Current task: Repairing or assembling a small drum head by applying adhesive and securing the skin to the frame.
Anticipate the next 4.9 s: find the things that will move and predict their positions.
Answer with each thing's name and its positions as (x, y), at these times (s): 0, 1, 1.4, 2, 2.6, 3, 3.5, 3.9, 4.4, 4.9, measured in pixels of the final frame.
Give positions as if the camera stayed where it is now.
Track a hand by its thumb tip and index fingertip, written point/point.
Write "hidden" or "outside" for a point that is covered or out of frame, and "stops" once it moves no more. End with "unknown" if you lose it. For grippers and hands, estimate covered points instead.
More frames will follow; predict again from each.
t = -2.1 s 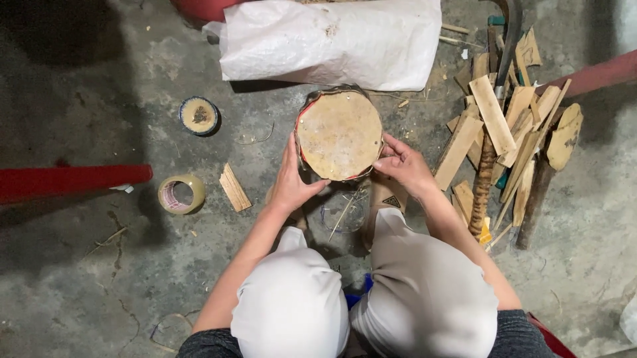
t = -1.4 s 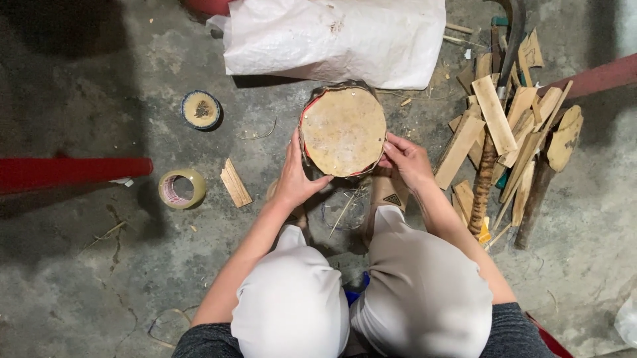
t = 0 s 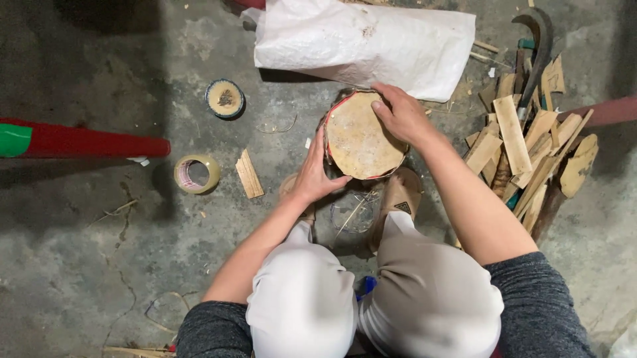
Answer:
long thin bamboo strip: hidden hidden hidden hidden hidden hidden (552, 112) (566, 65) (617, 70) (541, 58)
left hand: (349, 179)/(321, 126) (350, 179)/(319, 127) (351, 180)/(321, 131) (352, 178)/(325, 134) (355, 180)/(328, 135) (355, 180)/(329, 135) (358, 176)/(333, 131) stops
right hand: (375, 105)/(372, 85) (405, 141)/(414, 117) (374, 186)/(406, 127) (370, 184)/(401, 128) (375, 184)/(409, 127) (468, 156)/(493, 139) (555, 141)/(564, 140) (576, 144)/(570, 136) (599, 169)/(604, 168) (544, 175)/(542, 177)

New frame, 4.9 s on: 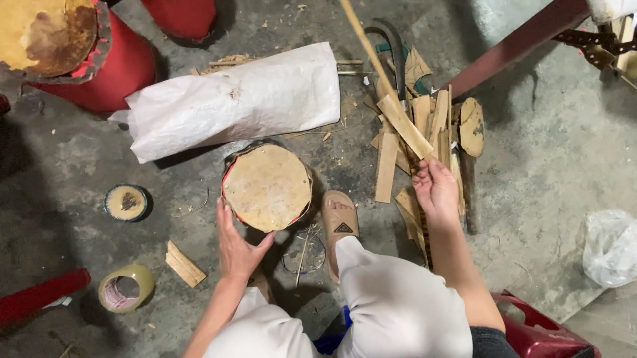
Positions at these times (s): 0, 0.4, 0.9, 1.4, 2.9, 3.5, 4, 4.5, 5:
small red drum with tan skin head: (267, 187) (265, 188) (265, 187) (263, 189) (262, 185) (263, 181) (251, 158) (247, 164) (239, 176)
long thin bamboo strip: (378, 68) (336, 106) (317, 111) (320, 118) (351, 127) (333, 145) stops
left hand: (273, 232)/(225, 205) (273, 233)/(224, 208) (273, 233)/(223, 207) (274, 234)/(221, 209) (267, 231)/(218, 199) (270, 228)/(220, 197) (257, 200)/(206, 163) (256, 208)/(202, 178) (259, 221)/(201, 202)
right hand: (431, 159)/(431, 161) (385, 177)/(387, 166) (363, 195)/(360, 184) (351, 212)/(344, 192) (374, 197)/(379, 196) (302, 224)/(306, 161) (289, 200)/(282, 130) (290, 198)/(277, 132) (284, 216)/(260, 151)

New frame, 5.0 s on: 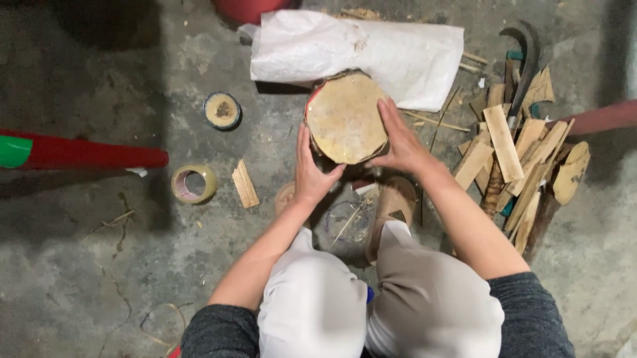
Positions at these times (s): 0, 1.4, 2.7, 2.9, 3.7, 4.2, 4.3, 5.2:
small red drum with tan skin head: (347, 118) (347, 117) (351, 129) (352, 129) (356, 120) (344, 129) stops
left hand: (344, 167)/(305, 128) (313, 138)/(303, 126) (313, 156)/(308, 141) (318, 164)/(308, 142) (323, 160)/(324, 90) (334, 174)/(315, 117) (334, 174)/(319, 116) (343, 180)/(327, 116)
right hand: (368, 172)/(378, 102) (383, 137)/(395, 111) (386, 161)/(397, 135) (383, 164)/(397, 136) (383, 151)/(398, 124) (384, 141)/(392, 114) (383, 141)/(392, 113) (391, 136)/(392, 118)

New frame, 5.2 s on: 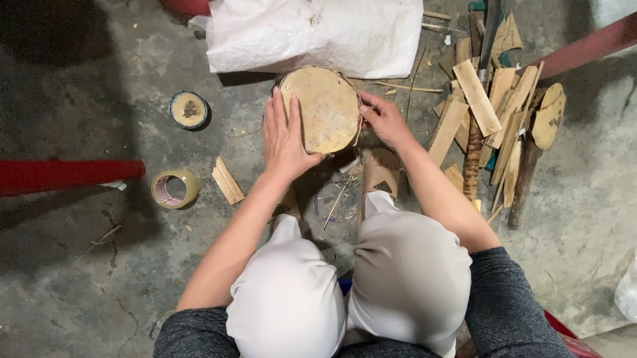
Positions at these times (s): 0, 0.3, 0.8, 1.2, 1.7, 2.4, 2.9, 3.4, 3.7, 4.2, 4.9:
small red drum with tan skin head: (317, 109) (317, 111) (316, 111) (334, 111) (338, 112) (335, 108) (335, 107) (336, 106) (335, 108) (333, 105) (323, 89)
left hand: (320, 158)/(292, 96) (323, 159)/(288, 97) (326, 158)/(288, 95) (346, 157)/(307, 98) (351, 156)/(316, 102) (348, 152)/(340, 93) (351, 152)/(352, 96) (353, 154)/(378, 101) (351, 155)/(389, 112) (353, 150)/(382, 113) (355, 130)/(369, 86)
right hand: (363, 107)/(361, 90) (360, 106)/(361, 88) (358, 118)/(362, 87) (377, 113)/(378, 79) (376, 112)/(380, 83) (373, 124)/(381, 104) (374, 127)/(381, 112) (375, 127)/(382, 111) (375, 130)/(381, 114) (375, 125)/(380, 115) (369, 122)/(376, 97)

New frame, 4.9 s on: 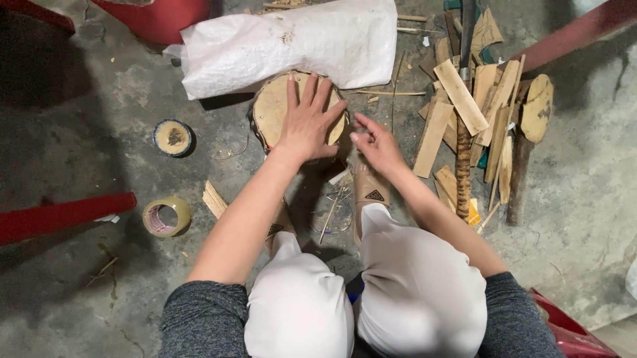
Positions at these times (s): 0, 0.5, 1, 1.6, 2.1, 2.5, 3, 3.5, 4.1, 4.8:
small red drum with tan skin head: (299, 112) (281, 115) (282, 116) (285, 118) (286, 119) (287, 120) (288, 118) (287, 119) stops
left hand: (336, 150)/(345, 105) (325, 137)/(321, 92) (325, 153)/(312, 95) (288, 176)/(254, 110) (294, 174)/(250, 111) (297, 171)/(247, 114) (295, 165)/(260, 110) (308, 162)/(316, 124) (321, 149)/(316, 143) (321, 149)/(320, 132)
right hand: (350, 139)/(355, 113) (319, 115)/(326, 91) (320, 117)/(324, 96) (323, 117)/(327, 97) (340, 110)/(331, 98) (339, 111)/(329, 102) (338, 112)/(331, 103) (337, 115)/(332, 102) (336, 125)/(334, 117) (333, 135)/(330, 127)

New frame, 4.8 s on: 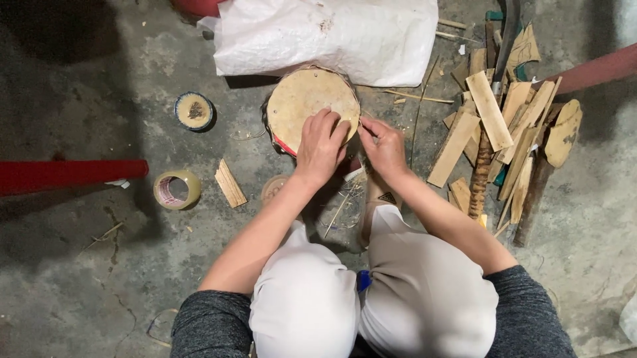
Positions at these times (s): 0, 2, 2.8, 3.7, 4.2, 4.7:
small red drum with tan skin head: (313, 111) (331, 130) (314, 127) (306, 122) (297, 105) (278, 83)
small metal nail: hidden hidden hidden hidden (323, 44) (347, 78)
left hand: (344, 142)/(347, 125) (324, 149)/(331, 148) (247, 175)/(246, 174) (320, 138)/(308, 135) (324, 143)/(339, 123) (297, 95)/(308, 66)
right hand: (359, 129)/(357, 120) (197, 103)/(196, 101) (214, 106)/(217, 106) (191, 105)/(193, 104) (328, 51)/(321, 40) (350, 88)/(347, 75)

